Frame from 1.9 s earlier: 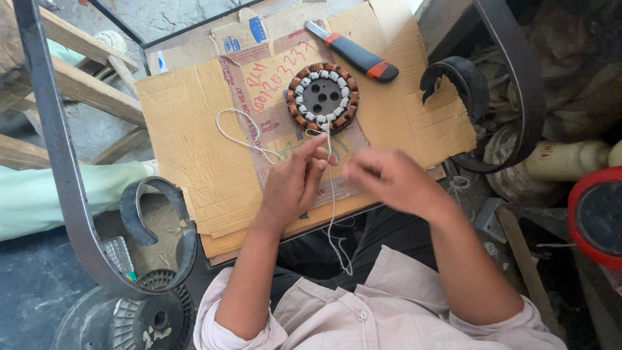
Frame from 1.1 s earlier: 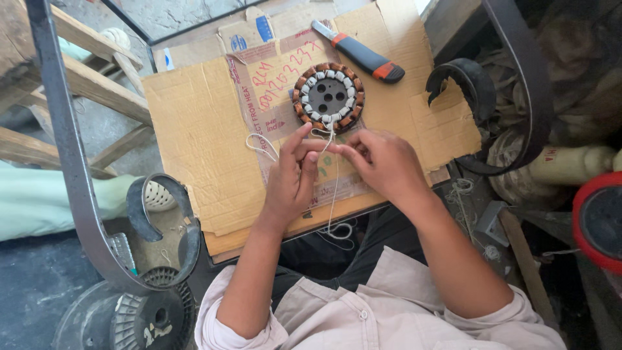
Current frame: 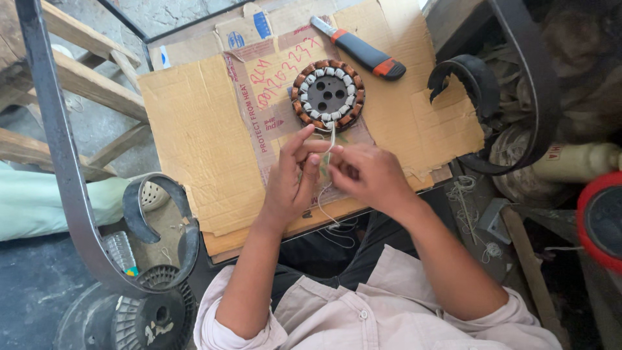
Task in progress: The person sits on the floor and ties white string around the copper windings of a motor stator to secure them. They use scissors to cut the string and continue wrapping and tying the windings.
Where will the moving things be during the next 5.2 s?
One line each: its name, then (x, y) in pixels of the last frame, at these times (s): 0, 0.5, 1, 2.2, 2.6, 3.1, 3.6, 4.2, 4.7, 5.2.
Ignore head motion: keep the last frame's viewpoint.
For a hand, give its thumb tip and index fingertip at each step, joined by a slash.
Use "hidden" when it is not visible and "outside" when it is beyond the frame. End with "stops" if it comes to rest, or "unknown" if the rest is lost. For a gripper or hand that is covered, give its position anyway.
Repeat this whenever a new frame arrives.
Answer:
white string: (328, 160) (333, 161) (331, 173) (337, 174) (334, 174) (339, 173) (346, 178) (348, 176) (342, 179) (334, 180)
left hand: (315, 157)/(310, 126) (317, 159)/(309, 126) (319, 158)/(307, 122) (339, 175)/(343, 165) (347, 181)/(324, 132) (347, 188)/(319, 129) (346, 195)/(321, 126) (323, 155)/(315, 120) (322, 153)/(319, 124) (325, 160)/(333, 149)
right hand: (331, 170)/(338, 164) (334, 150)/(345, 144) (336, 225)/(337, 219) (340, 152)/(337, 141) (341, 165)/(340, 162) (336, 167)/(342, 165) (341, 176)/(348, 179) (344, 172)/(351, 178) (338, 179)/(350, 183) (331, 181)/(340, 181)

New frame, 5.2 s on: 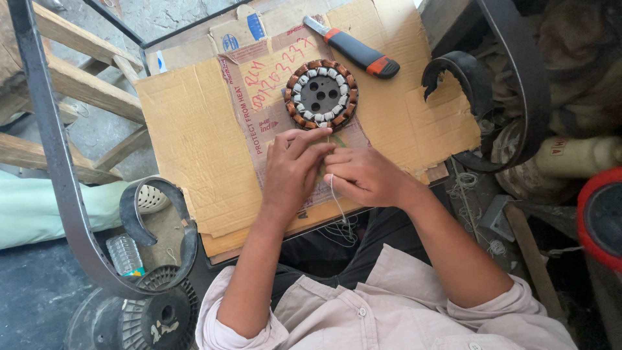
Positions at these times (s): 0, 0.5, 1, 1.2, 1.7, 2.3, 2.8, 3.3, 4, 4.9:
white string: (331, 178) (321, 172) (282, 182) (304, 182) (300, 152) (274, 168) (250, 174) (275, 156) (265, 154) (261, 154)
left hand: (322, 158)/(330, 147) (301, 179)/(296, 184) (227, 197)/(213, 196) (292, 180)/(280, 164) (288, 152)/(287, 149) (345, 167)/(342, 152) (311, 167)/(312, 136) (238, 130)/(237, 122) (215, 138)/(210, 128) (220, 130)/(224, 128)
right hand: (328, 179)/(338, 179) (361, 131)/(355, 141) (364, 127)/(355, 148) (351, 137)/(347, 154) (349, 138)/(350, 157) (347, 142)/(353, 163) (345, 140)/(352, 160) (351, 134)/(353, 157) (356, 130)/(355, 155) (351, 137)/(352, 154)

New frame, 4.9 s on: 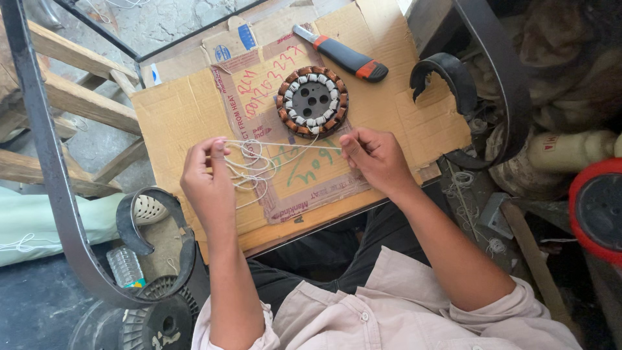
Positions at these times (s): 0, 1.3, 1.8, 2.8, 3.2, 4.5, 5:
white string: (257, 162) (233, 176) (233, 174) (234, 174) (231, 173) (239, 175) (237, 174)
left hand: (217, 141)/(221, 140) (305, 123)/(296, 120) (294, 121)/(291, 132) (312, 132)/(300, 132) (311, 132)/(300, 117) (321, 123)/(320, 115) (315, 126)/(305, 125)
right hand: (343, 141)/(346, 157) (320, 116)/(314, 107) (319, 124)/(322, 115) (321, 121)/(322, 112) (321, 125)/(320, 116) (321, 129)/(322, 118) (319, 123)/(322, 114)

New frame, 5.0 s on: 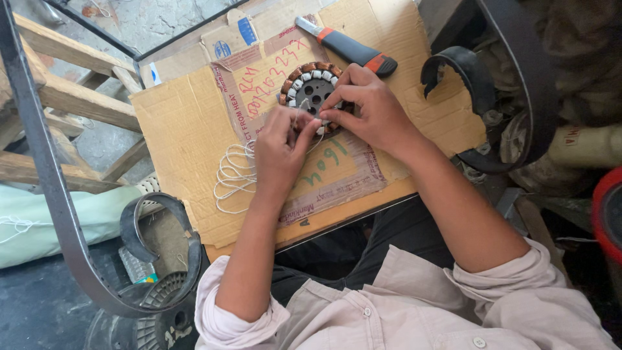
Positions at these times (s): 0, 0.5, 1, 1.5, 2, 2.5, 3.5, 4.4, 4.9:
left hand: (319, 122)/(308, 120) (323, 149)/(303, 140) (316, 139)/(299, 134) stops

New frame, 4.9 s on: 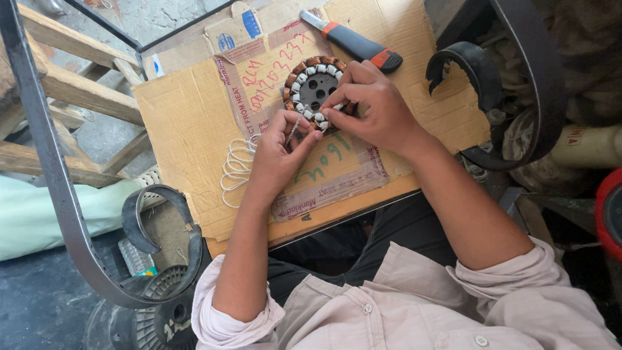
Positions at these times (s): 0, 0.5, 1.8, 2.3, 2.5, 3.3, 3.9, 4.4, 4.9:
white string: (240, 169) (238, 170) (237, 174) (232, 194) (232, 189) (236, 182) (237, 177) stops
black and orange utility knife: (354, 42) (354, 42) (354, 42) (354, 42) (354, 42) (354, 42) (356, 49) (359, 49) (369, 51)
left hand: (318, 135)/(306, 128) (319, 133)/(296, 123) (286, 122)/(286, 123) (285, 131)/(280, 120) (306, 138)/(303, 132) (310, 133)/(305, 128) (321, 138)/(316, 132) (321, 139)/(318, 133) (329, 142)/(322, 137)
right hand: (327, 114)/(328, 106) (328, 107)/(329, 100) (338, 112)/(347, 109) (334, 121)/(341, 115) (323, 122)/(328, 115) (357, 78)/(353, 70) (362, 76)/(369, 50) (365, 66)/(380, 46) (378, 62)/(390, 39)

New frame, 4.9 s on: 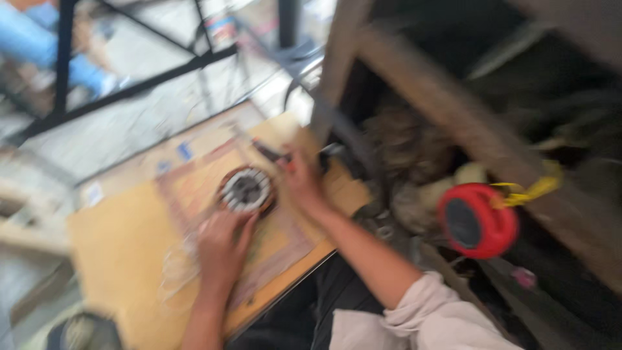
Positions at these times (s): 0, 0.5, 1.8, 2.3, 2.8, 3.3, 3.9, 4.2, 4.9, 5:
white string: (180, 267) (246, 224) (192, 256) (177, 276) (173, 272) (170, 274) (163, 280) (163, 271) (133, 280) (133, 281)
black and orange utility knife: (274, 156) (281, 158) (272, 184) stops
large metal scissors: hidden outside outside outside outside (505, 116) (303, 251) (300, 256) (285, 305) (281, 312)
left hand: (254, 221)/(248, 219) (245, 216)/(241, 215) (258, 229)/(254, 224) (253, 237)/(250, 231) (250, 236)/(247, 232) (250, 234)/(246, 230) (241, 230)/(239, 226) (238, 228)/(236, 225) (207, 235)/(204, 234) (208, 235)/(204, 234)
right hand: (280, 161)/(285, 146) (282, 177)/(278, 157) outside outside outside outside (299, 258)/(268, 250) (298, 245)/(260, 248) (302, 322)/(275, 312) (305, 306)/(272, 313)

